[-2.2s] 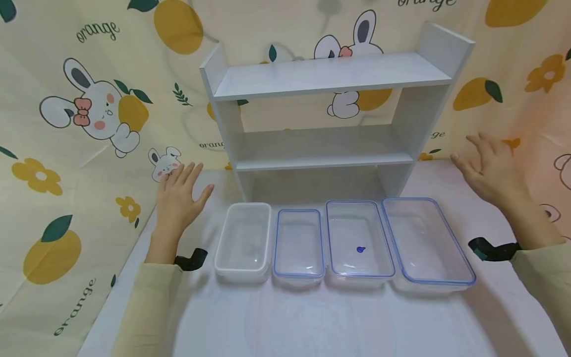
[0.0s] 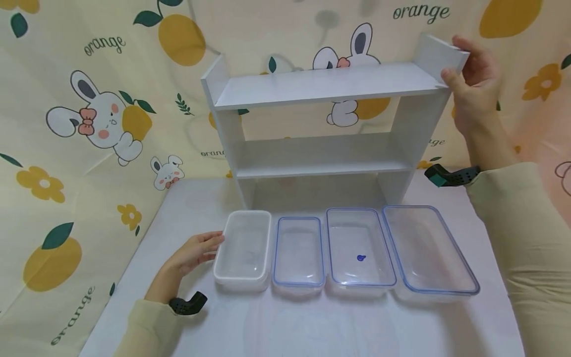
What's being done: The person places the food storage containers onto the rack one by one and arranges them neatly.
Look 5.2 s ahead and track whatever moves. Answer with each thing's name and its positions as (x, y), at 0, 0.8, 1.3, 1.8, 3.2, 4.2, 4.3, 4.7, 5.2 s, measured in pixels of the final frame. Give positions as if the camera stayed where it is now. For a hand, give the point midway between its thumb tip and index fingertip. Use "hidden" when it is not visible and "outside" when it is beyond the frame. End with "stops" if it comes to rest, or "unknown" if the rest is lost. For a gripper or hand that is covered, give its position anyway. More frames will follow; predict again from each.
clear container with white lid: (244, 249) (244, 249) (245, 248) (237, 239) (265, 206) (288, 178) (289, 176) (289, 165) (290, 146)
left hand: (230, 235) (234, 247) (234, 247) (223, 237) (247, 205) (265, 174) (265, 173) (263, 160) (263, 136)

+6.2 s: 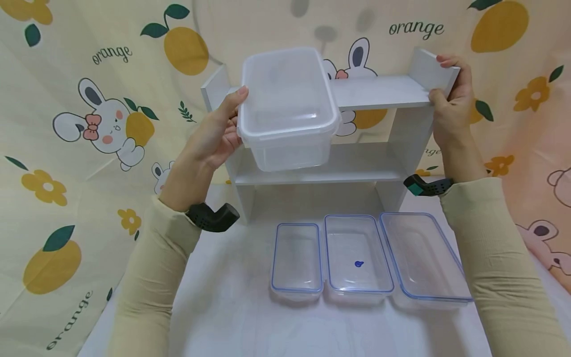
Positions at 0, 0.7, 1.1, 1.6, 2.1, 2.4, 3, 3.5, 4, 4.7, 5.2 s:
clear container with white lid: (288, 107) (291, 87) (293, 83) (282, 81) (281, 81) (279, 80) (281, 79) (276, 78) (254, 79) stops
left hand: (256, 96) (259, 76) (261, 71) (252, 69) (252, 68) (245, 67) (251, 67) (266, 74) (240, 75) (233, 82) (241, 111)

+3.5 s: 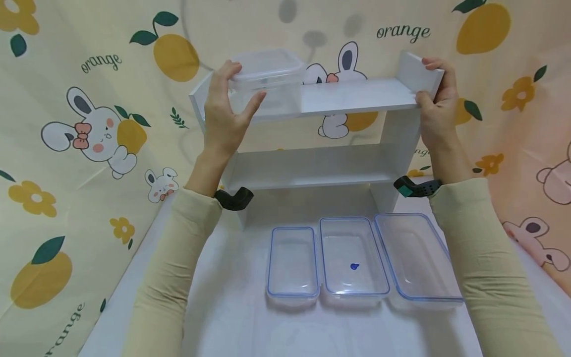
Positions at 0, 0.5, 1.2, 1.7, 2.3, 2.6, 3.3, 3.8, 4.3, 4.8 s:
clear container with white lid: (266, 83) (244, 84) stops
left hand: (256, 80) (230, 80) (223, 88) (232, 116) (264, 162) (273, 181) (286, 213) (285, 227) (276, 238) (273, 245)

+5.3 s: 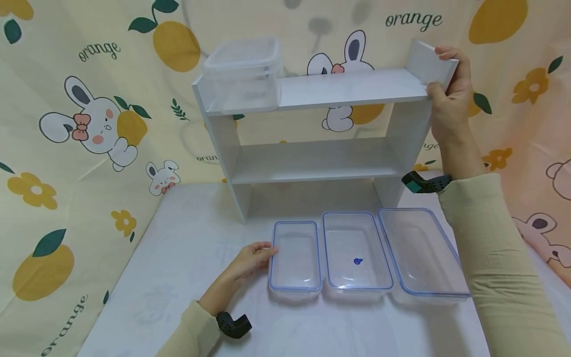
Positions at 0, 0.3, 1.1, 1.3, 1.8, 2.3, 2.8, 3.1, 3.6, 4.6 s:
small clear container with blue-rimmed lid: (295, 259) (296, 259) (294, 256) (292, 254) (293, 244) (294, 237) (297, 231) (301, 227) (306, 220) (319, 201)
left hand: (280, 248) (282, 253) (281, 252) (279, 249) (277, 242) (277, 235) (281, 229) (284, 224) (288, 217) (297, 198)

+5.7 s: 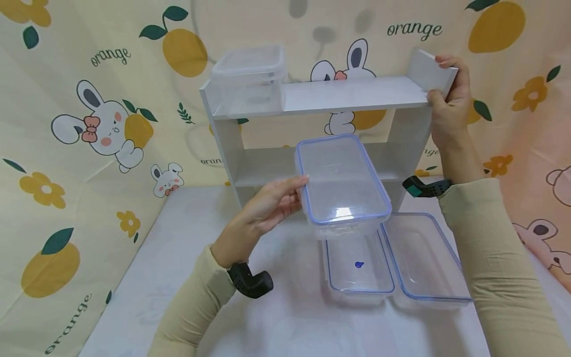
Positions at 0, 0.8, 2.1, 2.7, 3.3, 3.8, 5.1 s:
small clear container with blue-rimmed lid: (342, 185) (354, 172) (376, 149) (383, 137) (387, 118) (381, 103) (375, 86)
left hand: (313, 182) (322, 167) (336, 141) (339, 130) (344, 109) (340, 95) (338, 75)

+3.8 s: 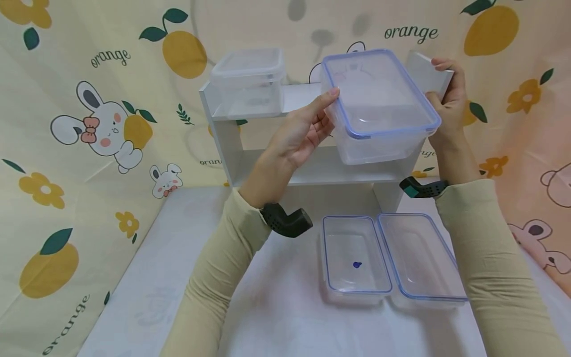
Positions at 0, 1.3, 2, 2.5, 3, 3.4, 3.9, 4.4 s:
small clear container with blue-rimmed lid: (378, 105) (372, 89) (373, 87) (369, 83) (372, 80) stops
left hand: (338, 96) (336, 77) (337, 73) (337, 72) (338, 74) (355, 78) (382, 94) (380, 90)

